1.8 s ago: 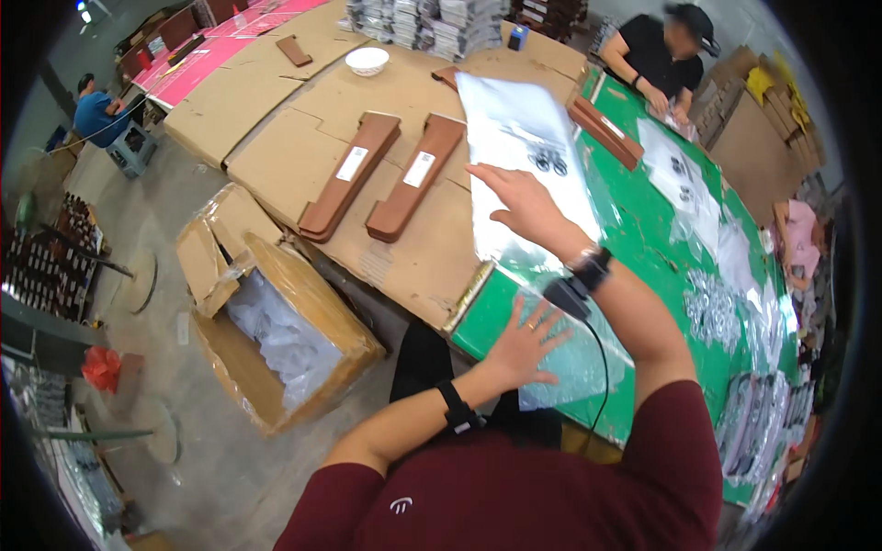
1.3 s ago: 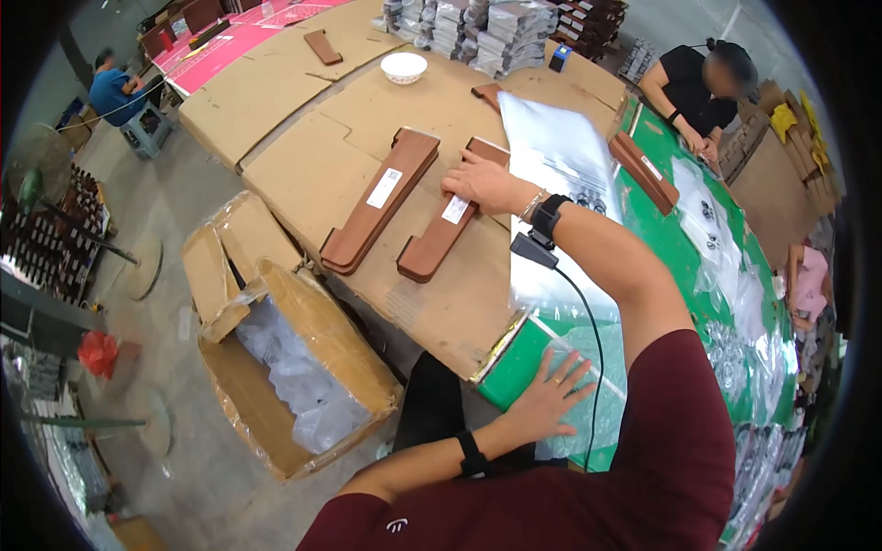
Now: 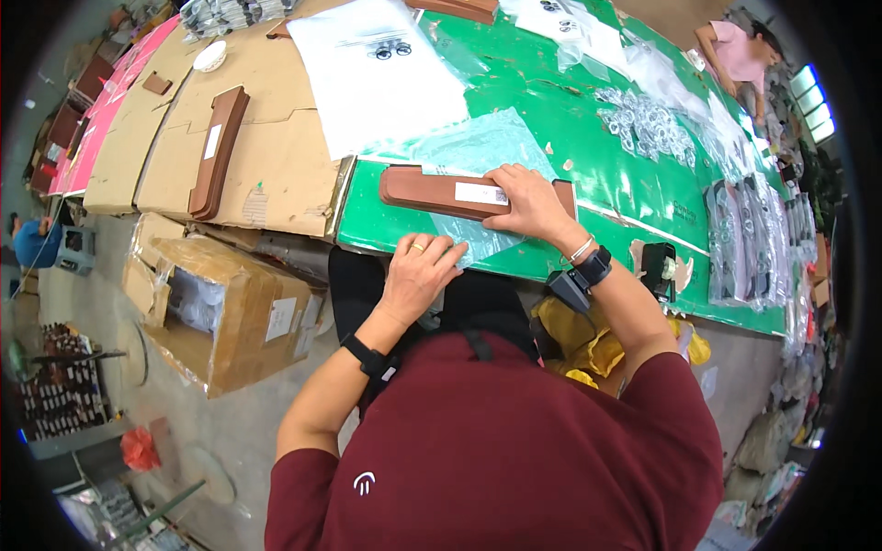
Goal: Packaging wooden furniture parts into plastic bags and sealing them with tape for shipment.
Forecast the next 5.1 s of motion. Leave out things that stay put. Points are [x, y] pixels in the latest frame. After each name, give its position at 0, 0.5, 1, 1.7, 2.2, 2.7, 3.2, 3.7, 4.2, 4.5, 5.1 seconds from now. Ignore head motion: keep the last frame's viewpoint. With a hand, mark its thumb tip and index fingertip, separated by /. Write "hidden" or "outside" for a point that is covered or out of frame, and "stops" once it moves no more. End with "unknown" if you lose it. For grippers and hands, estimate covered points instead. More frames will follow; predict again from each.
brown wooden part with white label: [469, 194] [475, 182] [485, 149] [538, 108] [565, 103] [471, 191] [479, 195] [493, 196] [493, 196] [493, 196] [486, 194]
bubble wrap sheet: [475, 171] [478, 188] [487, 184] [496, 167] [492, 191] [473, 222] [486, 225] stops
clear plastic bag with printed symbols: [379, 76] [379, 76] [379, 76] [379, 76] [379, 76] [379, 76] [379, 76] [379, 71] [369, 104] [364, 134] [306, 165]
left hand: [456, 271]/[461, 248] [459, 264]/[460, 255] [466, 153]/[460, 139] [483, 142]/[481, 109] [477, 220]/[484, 216] [463, 255]/[475, 244] [395, 119]/[391, 107] [372, 66]/[371, 73] [408, 136]/[390, 134] [399, 197]/[386, 183] [275, 198]/[282, 192]
right hand: [490, 222]/[490, 181] [498, 213]/[503, 172] [522, 214]/[535, 159] [537, 177]/[561, 134] [564, 169]/[589, 126] [483, 229]/[491, 173] [494, 229]/[492, 174] [498, 170]/[495, 138] [424, 137]/[424, 142] [408, 177]/[435, 185] [510, 192]/[519, 162]

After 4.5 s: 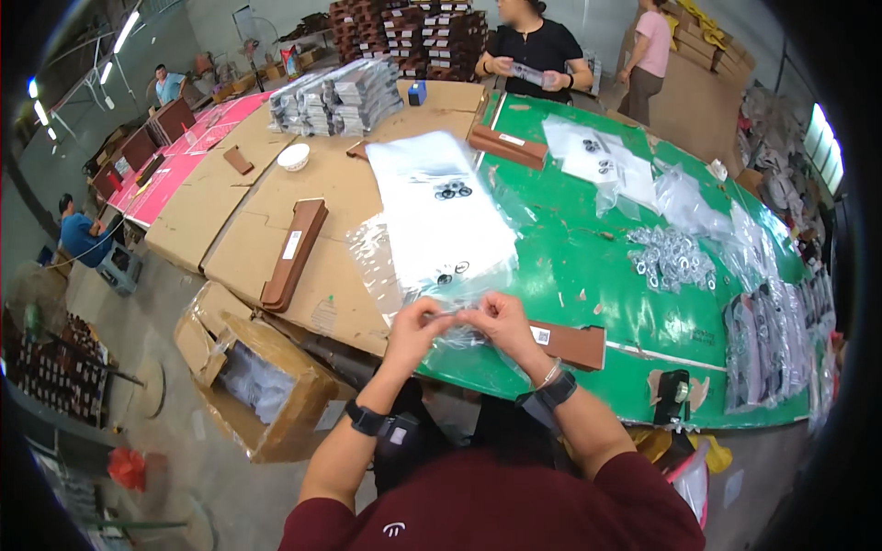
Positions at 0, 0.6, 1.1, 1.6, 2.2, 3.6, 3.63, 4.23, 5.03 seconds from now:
brown wooden part with white label: [537, 339] [525, 332] [516, 356] [508, 375] [454, 334] [475, 342] [475, 341] [439, 310] [393, 313]
bubble wrap sheet: [523, 361] [523, 361] [506, 335] [487, 413] hidden hidden hidden hidden hidden
clear plastic bag with printed symbols: [427, 269] [374, 288] [355, 283] [423, 304] [414, 302] [495, 343] [495, 342] [474, 324] [443, 317]
left hand: [452, 329]/[442, 315] [347, 312]/[352, 307] [347, 294]/[337, 275] [499, 365]/[508, 329] [547, 408]/[565, 402] [472, 302]/[438, 267] [475, 304]/[446, 268] [430, 276]/[419, 252] [363, 273]/[366, 261]
right hand: [462, 314]/[483, 323] [546, 331]/[556, 304] [539, 376]/[547, 335] [515, 397]/[517, 374] [490, 353]/[487, 331] [495, 382]/[499, 353] [493, 383]/[499, 356] [549, 407]/[543, 365] [548, 370]/[546, 338]

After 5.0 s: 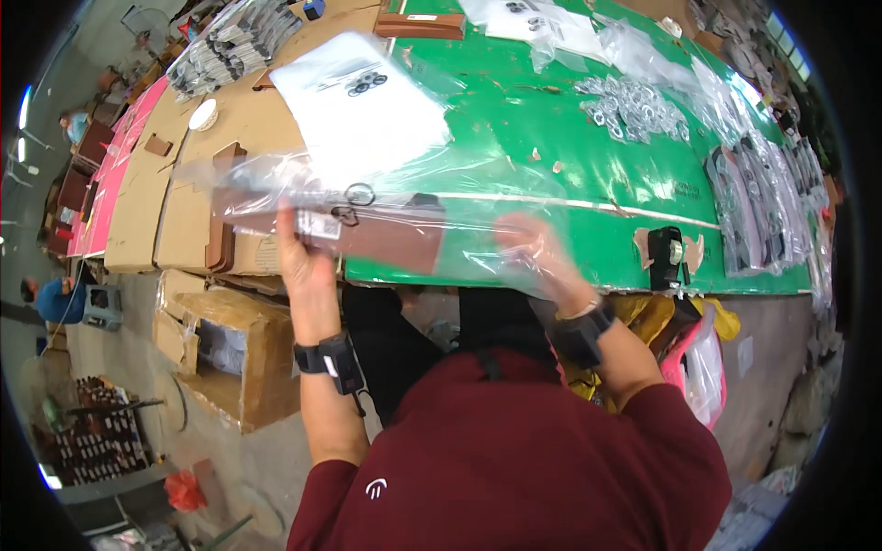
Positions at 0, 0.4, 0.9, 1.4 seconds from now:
brown wooden part with white label: [328, 230] [327, 240] [386, 252] [431, 229]
clear plastic bag with printed symbols: [379, 218] [373, 218] [396, 219] [437, 218]
left hand: [282, 201]/[287, 187] [276, 221]/[283, 202] [275, 252]/[279, 203] [381, 266]/[375, 226]
right hand: [514, 249]/[505, 213] [512, 211]/[547, 92] [490, 135]/[489, 133] [511, 154]/[508, 150]

